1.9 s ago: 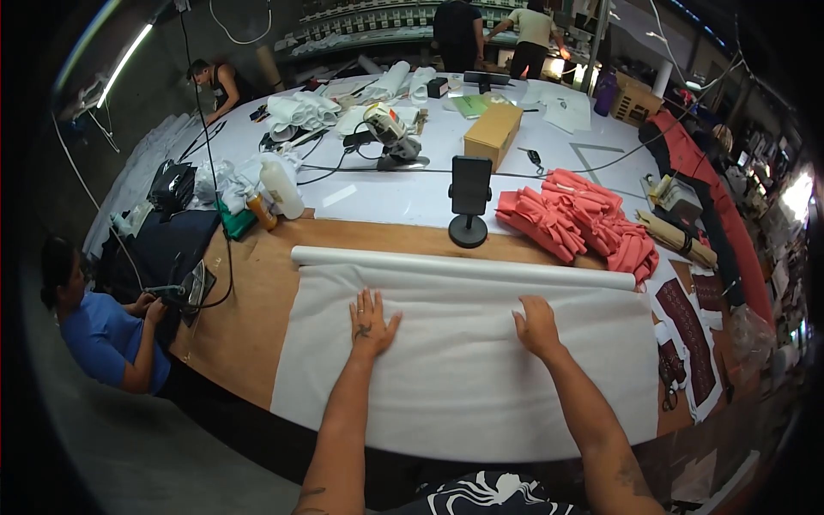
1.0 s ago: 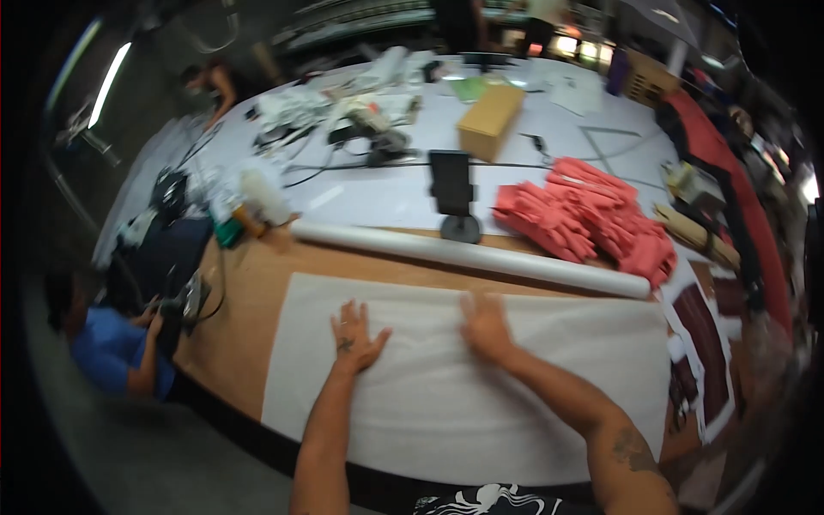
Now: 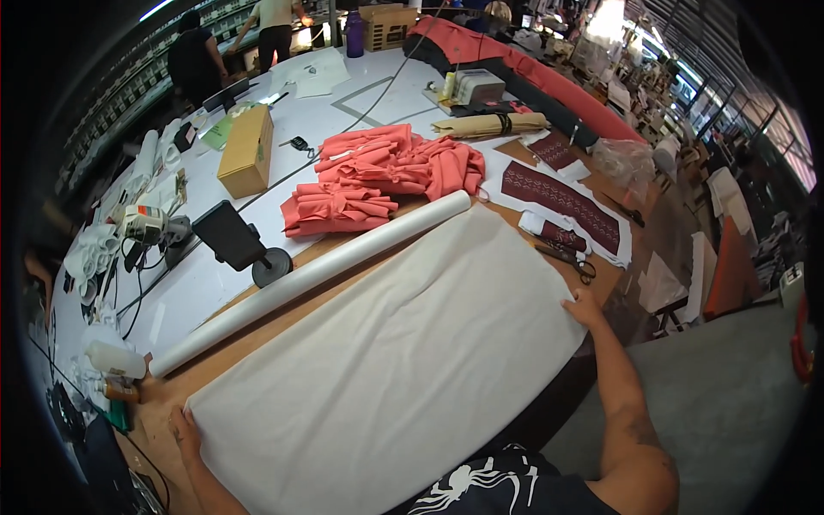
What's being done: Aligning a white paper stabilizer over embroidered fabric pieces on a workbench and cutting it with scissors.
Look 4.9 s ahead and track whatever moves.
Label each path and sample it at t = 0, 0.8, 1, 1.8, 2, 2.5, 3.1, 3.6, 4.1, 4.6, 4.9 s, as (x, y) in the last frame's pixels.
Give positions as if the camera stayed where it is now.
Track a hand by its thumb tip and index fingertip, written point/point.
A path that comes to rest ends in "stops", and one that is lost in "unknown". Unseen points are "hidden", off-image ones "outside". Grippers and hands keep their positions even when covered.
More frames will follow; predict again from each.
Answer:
white stabilizer sheet: (384, 367) (378, 374) (371, 368) (371, 376) (372, 370) (372, 372) (383, 368) (357, 376) (366, 366) (378, 372) (380, 373)
left hand: (184, 412)/(182, 414) (319, 382)/(293, 355) (334, 371)/(309, 347) (399, 340)/(359, 324) (402, 340)/(360, 323) (405, 325)/(368, 309) (415, 278)/(408, 260) (410, 272)/(393, 249) (401, 266)/(381, 246) (401, 280)/(383, 257) (415, 278)/(393, 256)
right hand: (560, 303)/(570, 301) (557, 326)/(562, 322) (558, 320)/(564, 317) (452, 218)/(460, 220) (462, 210)/(464, 212) (474, 221)/(476, 207) (566, 350)/(565, 349) (569, 357)/(563, 350) (554, 355)/(551, 355) (575, 354)/(573, 356) (576, 363)/(575, 360)

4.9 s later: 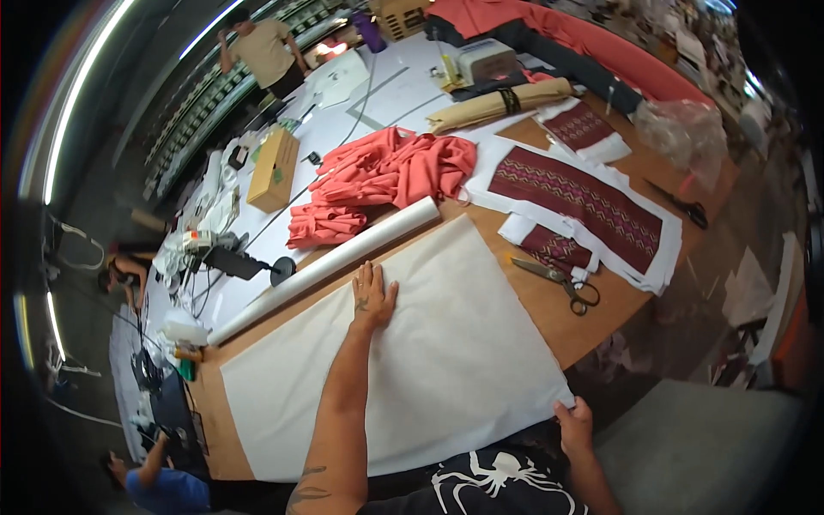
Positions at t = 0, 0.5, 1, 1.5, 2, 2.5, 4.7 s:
left hand: (395, 285)/(379, 263) (455, 285)/(446, 257) (469, 242)/(457, 219) (379, 318)/(356, 297) (404, 388)/(379, 361) (368, 374)/(344, 354) (349, 343)/(327, 321)
right hand: (553, 406)/(557, 401) (567, 398)/(572, 394) (575, 395)/(579, 391) (583, 383)/(590, 374) (441, 342)/(447, 308) (433, 356)/(434, 322) (463, 360)/(474, 324)

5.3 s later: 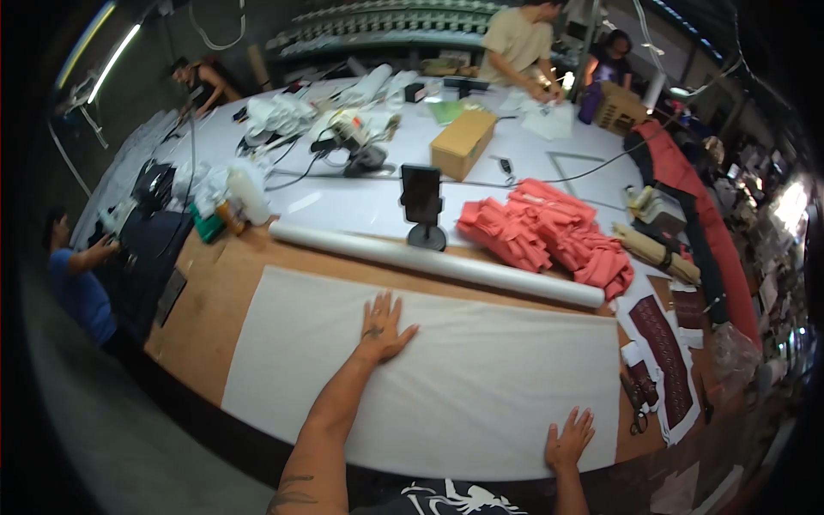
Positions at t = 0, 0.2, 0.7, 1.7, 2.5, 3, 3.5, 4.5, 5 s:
white stabilizer sheet: (422, 376) (422, 376) (422, 376) (422, 376) (422, 376) (440, 376) (440, 373) (427, 379) (410, 370)
right hand: (556, 426)/(582, 409) (549, 428)/(574, 411) (548, 423)/(573, 406) (610, 453)/(609, 457) (594, 460)/(587, 449) (592, 464)/(591, 455) (580, 471)/(583, 458) (598, 461)/(600, 453) (610, 460)/(614, 464)

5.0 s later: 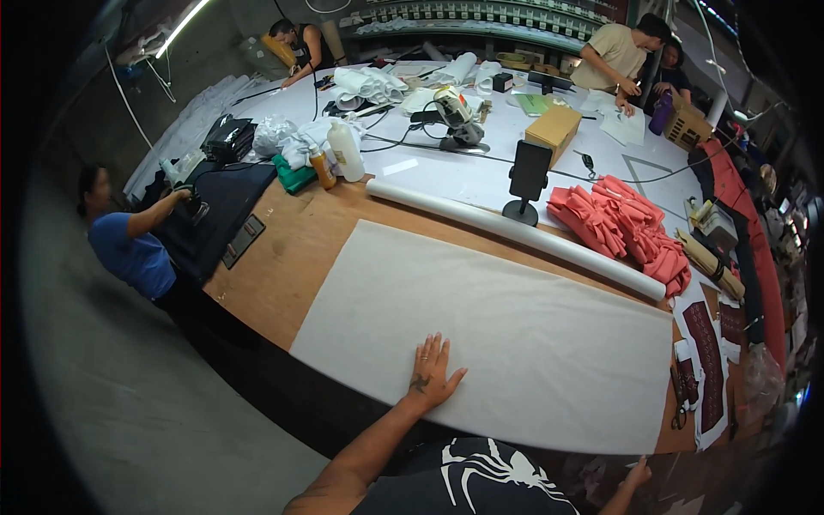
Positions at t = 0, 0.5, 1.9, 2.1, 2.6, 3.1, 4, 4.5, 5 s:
white stabilizer sheet: (492, 335) (492, 335) (517, 347) (519, 347) (525, 348) (525, 348) (534, 353) stops
left hand: (465, 371)/(447, 341) (452, 385)/(436, 354) (438, 381)/(425, 350) (435, 381)/(423, 349) (429, 369)/(421, 341) (491, 338)/(488, 313) (609, 300)/(611, 290) (607, 306)/(610, 289) (567, 370)/(564, 339)
right hand: (644, 457)/(645, 463) (591, 393)/(606, 387) (633, 454)/(639, 453) (639, 456)/(644, 457) (644, 455)/(639, 455) (634, 453)/(632, 447) (623, 462)/(624, 459) stops

